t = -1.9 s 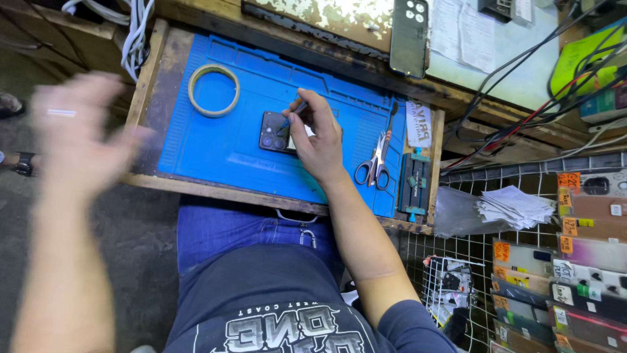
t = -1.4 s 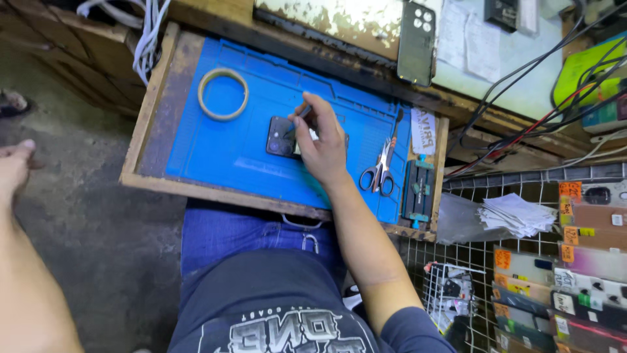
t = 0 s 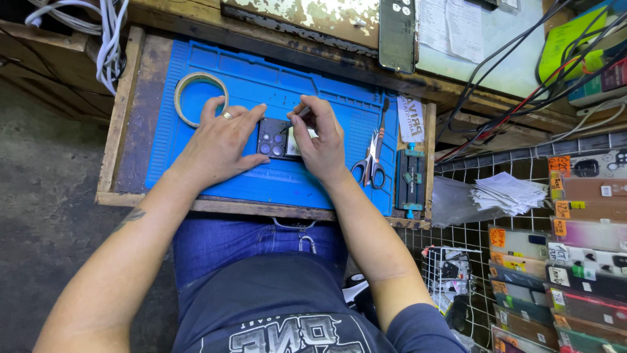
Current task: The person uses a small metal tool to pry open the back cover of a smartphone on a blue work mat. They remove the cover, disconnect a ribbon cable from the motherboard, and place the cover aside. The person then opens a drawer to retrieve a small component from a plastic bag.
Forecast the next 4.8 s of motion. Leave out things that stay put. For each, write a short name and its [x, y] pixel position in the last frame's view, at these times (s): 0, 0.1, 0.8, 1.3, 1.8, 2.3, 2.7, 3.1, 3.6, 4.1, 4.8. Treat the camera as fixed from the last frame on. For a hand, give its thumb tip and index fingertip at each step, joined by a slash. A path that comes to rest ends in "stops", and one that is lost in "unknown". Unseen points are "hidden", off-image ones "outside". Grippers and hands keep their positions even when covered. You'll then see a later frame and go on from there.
silver metal tweezers: [297, 116] [297, 116] [294, 122] [294, 119] [300, 117] [289, 119] [292, 116] [311, 112] [318, 111] [299, 116] [295, 122]
left hand: [266, 165]/[262, 106] [265, 164]/[262, 107] [265, 164]/[261, 108] [265, 164]/[261, 110] [265, 165]/[261, 112] [267, 158]/[264, 123] [280, 137]/[273, 132] [279, 132]/[271, 133] [280, 102]/[273, 104] [265, 146]/[263, 120] [262, 163]/[259, 108]
right hand: [294, 118]/[302, 97] [294, 118]/[303, 98] [285, 126]/[292, 108] [288, 121]/[292, 101] [294, 119]/[293, 101] [293, 121]/[288, 94] [294, 121]/[293, 95] [312, 114]/[321, 87] [319, 112]/[329, 85] [295, 123]/[306, 92] [289, 129]/[294, 107]

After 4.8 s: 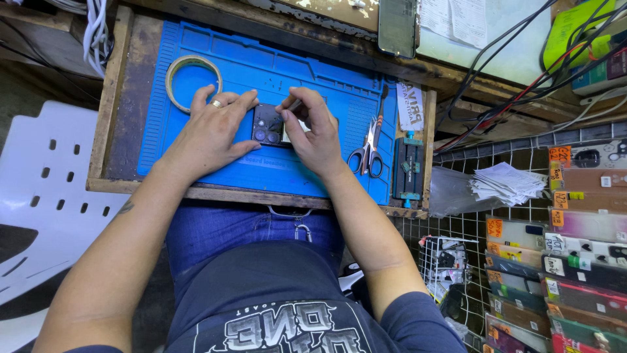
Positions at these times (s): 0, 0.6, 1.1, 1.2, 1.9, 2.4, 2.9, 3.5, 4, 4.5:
silver metal tweezers: [291, 106] [275, 113] [263, 108] [261, 108] [266, 108] [269, 108] [271, 112] [271, 114] [276, 111] [304, 102]
left hand: [256, 149]/[254, 91] [257, 147]/[255, 92] [257, 147]/[257, 94] [257, 146]/[257, 93] [258, 146]/[258, 101] [257, 147]/[259, 107] [245, 124]/[251, 116] [250, 130]/[250, 122] [256, 130]/[253, 121] [272, 89]/[271, 92]
right hand: [284, 113]/[290, 90] [266, 120]/[270, 100] [262, 116]/[260, 97] [267, 112]/[261, 92] [266, 116]/[258, 93] [270, 117]/[268, 93] [266, 117]/[263, 94] [269, 120]/[264, 92] [281, 115]/[281, 85] [298, 109]/[313, 76]

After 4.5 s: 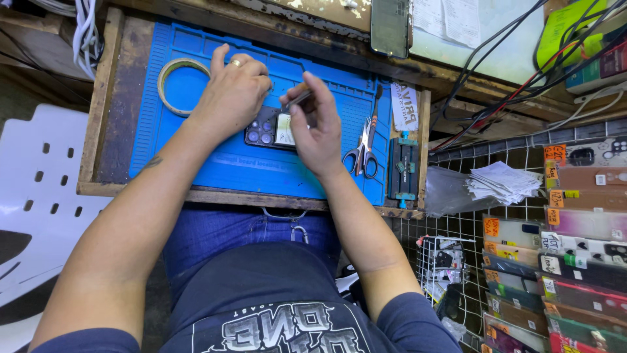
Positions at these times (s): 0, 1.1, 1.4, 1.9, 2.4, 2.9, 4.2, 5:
dark camera cover plate: [261, 126] [261, 126] [261, 126] [261, 126] [261, 126] [261, 127] [241, 144] [210, 120]
silver metal tweezers: [297, 100] [294, 118] [304, 130] [304, 162] [302, 149] [302, 147] [305, 141] [336, 128]
roll of tape: [186, 87] [186, 87] [186, 87] [186, 87] [186, 87] [186, 87] [186, 87] [165, 81]
left hand: [266, 88]/[265, 90] [254, 149]/[260, 113] [255, 148]/[254, 118] [258, 148]/[257, 116] [258, 149]/[257, 116] [254, 150]/[271, 111] [236, 148]/[237, 135] [207, 112]/[202, 96]
right hand: [291, 108]/[305, 74] [294, 120]/[302, 95] [306, 112]/[311, 89] [295, 143]/[276, 122] [297, 131]/[278, 118] [300, 127]/[280, 118] [307, 125]/[296, 108] [337, 116]/[332, 100]

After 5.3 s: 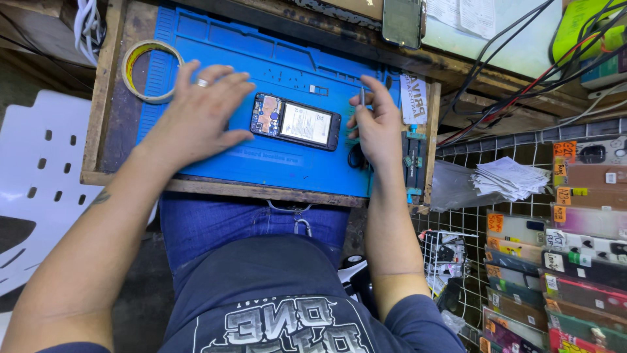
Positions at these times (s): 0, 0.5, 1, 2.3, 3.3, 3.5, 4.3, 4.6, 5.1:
black smartphone: [296, 122] [297, 120] [301, 120] [289, 89] [288, 90] [279, 77] [287, 125] stops
silver metal tweezers: [362, 99] [371, 113] hidden [361, 121] [361, 121] [361, 121] [359, 113] [358, 109] [359, 115]
left hand: [245, 136]/[247, 89] [262, 142]/[266, 92] [264, 138]/[272, 89] [283, 99]/[281, 61] [281, 98]/[279, 62] [276, 91]/[268, 59] [271, 146]/[272, 95] [273, 143]/[271, 96] [268, 149]/[265, 97]
right hand: [358, 106]/[362, 77] [369, 115]/[371, 94] [352, 106]/[362, 88] [304, 99]/[302, 84] [304, 101]/[302, 83] [299, 112]/[296, 88] [347, 105]/[350, 95] [357, 118]/[361, 90] [367, 107]/[381, 91]

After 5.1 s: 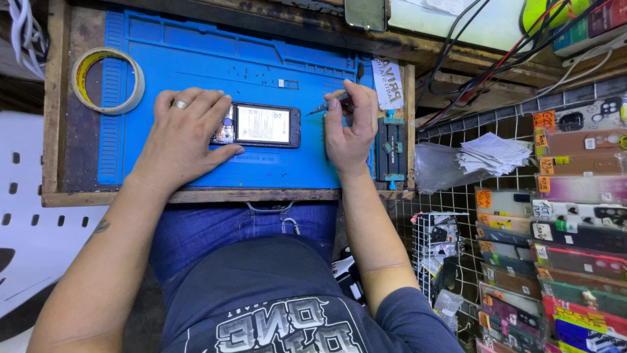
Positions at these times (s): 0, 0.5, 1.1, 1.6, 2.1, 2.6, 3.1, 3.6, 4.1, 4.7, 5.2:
silver metal tweezers: [324, 108] [315, 128] [315, 128] [313, 123] hidden hidden hidden hidden hidden hidden hidden
brown-handled pry tool: [344, 117] [344, 117] [344, 117] [344, 117] [347, 126] [332, 107] [332, 107] [326, 99] [323, 92] [315, 106] [321, 90]
left hand: [238, 152]/[228, 99] [272, 153]/[276, 108] [277, 161]/[283, 122] [277, 157]/[283, 118] stops
right hand: [333, 99]/[344, 81] [326, 108]/[329, 93] [342, 123]/[339, 112] [316, 153]/[313, 119] [332, 119]/[330, 102] [314, 102]/[317, 104] [314, 102]/[317, 106] [312, 93]/[320, 99] [312, 86]/[313, 95] [308, 102]/[313, 105] [310, 88]/[316, 94]

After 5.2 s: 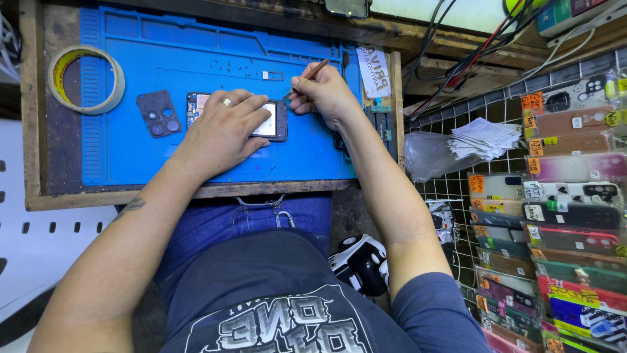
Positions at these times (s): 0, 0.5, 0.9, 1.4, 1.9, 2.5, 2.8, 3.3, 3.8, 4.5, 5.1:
brown-handled pry tool: [306, 79] [307, 79] [319, 105] [312, 154] [307, 153] [306, 149] [307, 151] [308, 150] [308, 136] [297, 151] [320, 135]
left hand: [265, 145]/[267, 114] [266, 145]/[267, 114] [266, 145]/[268, 115] [265, 144]/[267, 113] [264, 145]/[266, 114] [294, 259]/[299, 231] [300, 279]/[305, 254] [300, 267]/[304, 250] [272, 148]/[269, 109] stops
right hand: [294, 78]/[301, 84] [298, 75]/[303, 81] [306, 105]/[308, 103] [299, 153]/[296, 144] [297, 154]/[294, 144] [296, 151]/[291, 144] [296, 152]/[292, 145] [297, 152]/[294, 144] [296, 145]/[294, 140] [294, 156]/[289, 148] [310, 131]/[314, 128]

